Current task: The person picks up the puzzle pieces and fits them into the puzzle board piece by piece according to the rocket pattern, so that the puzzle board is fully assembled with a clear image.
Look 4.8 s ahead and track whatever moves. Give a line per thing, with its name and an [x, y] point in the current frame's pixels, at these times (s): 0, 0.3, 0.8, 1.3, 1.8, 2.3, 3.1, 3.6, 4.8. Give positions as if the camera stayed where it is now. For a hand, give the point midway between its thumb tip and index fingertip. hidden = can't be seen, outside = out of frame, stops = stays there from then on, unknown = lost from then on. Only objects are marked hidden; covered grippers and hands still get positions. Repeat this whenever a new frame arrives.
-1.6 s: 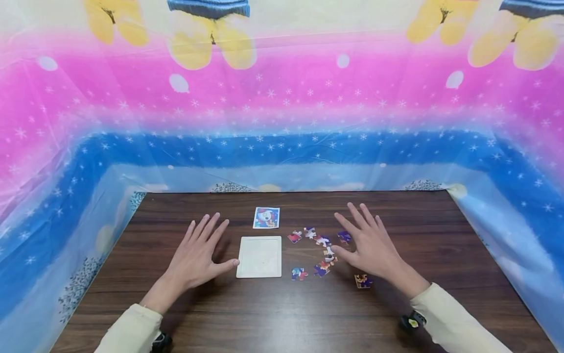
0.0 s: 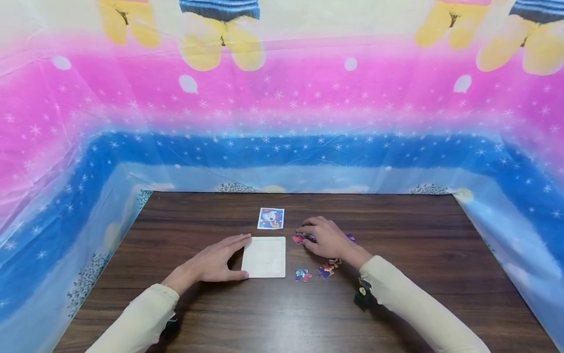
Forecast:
red and pink puzzle piece: [298, 237] [297, 238] [297, 239] [297, 240] [297, 242] [297, 241] [286, 241] [267, 242] [253, 245]
right hand: [293, 233] [292, 235] [292, 238] [292, 233] [293, 237] [293, 237] [283, 237] [265, 237] [253, 241]

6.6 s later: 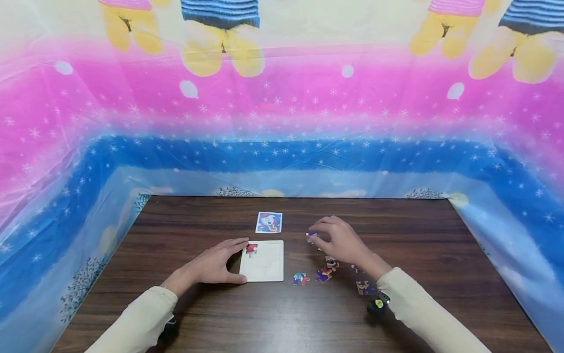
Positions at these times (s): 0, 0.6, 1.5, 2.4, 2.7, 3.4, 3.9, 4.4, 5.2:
purple, white and red puzzle piece: [325, 246] [324, 246] [325, 244] [325, 242] [321, 241] [289, 243] [271, 246] [263, 248] [263, 249]
right hand: [303, 232] [318, 240] [319, 241] [319, 241] [317, 239] [285, 241] [268, 243] [261, 244] [260, 246]

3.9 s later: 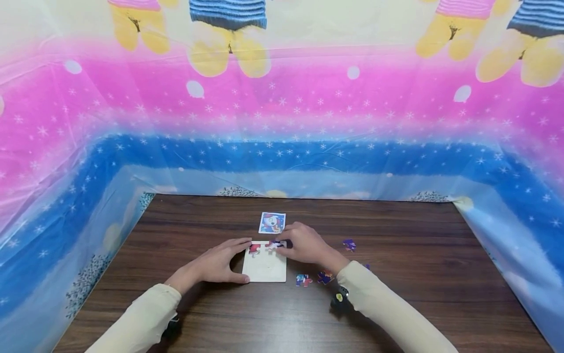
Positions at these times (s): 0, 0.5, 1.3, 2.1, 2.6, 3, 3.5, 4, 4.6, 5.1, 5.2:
right hand: [271, 243] [264, 245] [263, 246] [269, 242] [291, 238] [310, 236] [332, 233] [345, 236] [344, 240] stops

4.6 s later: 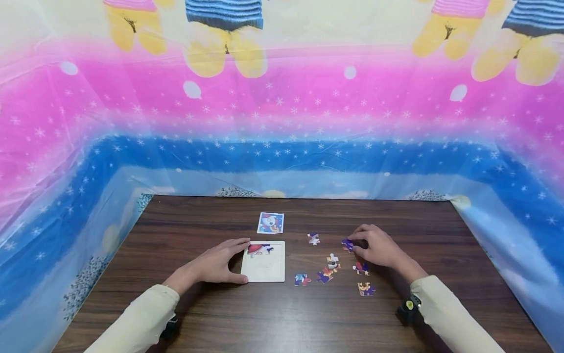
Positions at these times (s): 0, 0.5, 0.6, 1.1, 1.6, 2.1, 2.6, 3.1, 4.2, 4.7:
dark purple puzzle piece: [347, 244] [347, 244] [347, 244] [331, 240] [301, 241] [283, 244] [275, 249] stops
right hand: [342, 240] [341, 241] [341, 240] [325, 236] [297, 237] [279, 241] [273, 244] [272, 245] [280, 237] [306, 230]

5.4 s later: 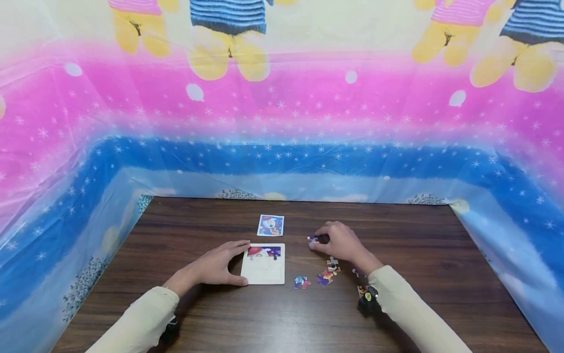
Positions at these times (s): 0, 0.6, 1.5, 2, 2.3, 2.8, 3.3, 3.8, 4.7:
white puzzle piece with purple edge: [314, 241] [314, 243] [309, 242] [291, 250] [280, 256] [260, 258] [252, 261] stops
right hand: [306, 237] [310, 241] [305, 240] [287, 248] [275, 252] [259, 255] [251, 257] [250, 258] [259, 252]

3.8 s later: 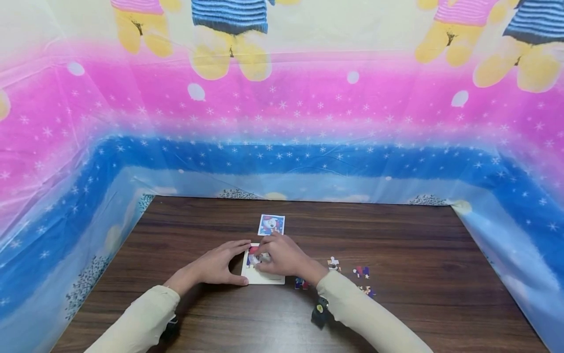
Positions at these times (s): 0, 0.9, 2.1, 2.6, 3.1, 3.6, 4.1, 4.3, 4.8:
white and orange puzzle piece: [333, 264] [333, 264] [333, 264] [333, 264] [333, 263] [334, 262] [315, 255] [301, 256] [276, 260]
right hand: [251, 257] [260, 252] [329, 248] [331, 255] [329, 261] [328, 261] [310, 253] [298, 254] [273, 255]

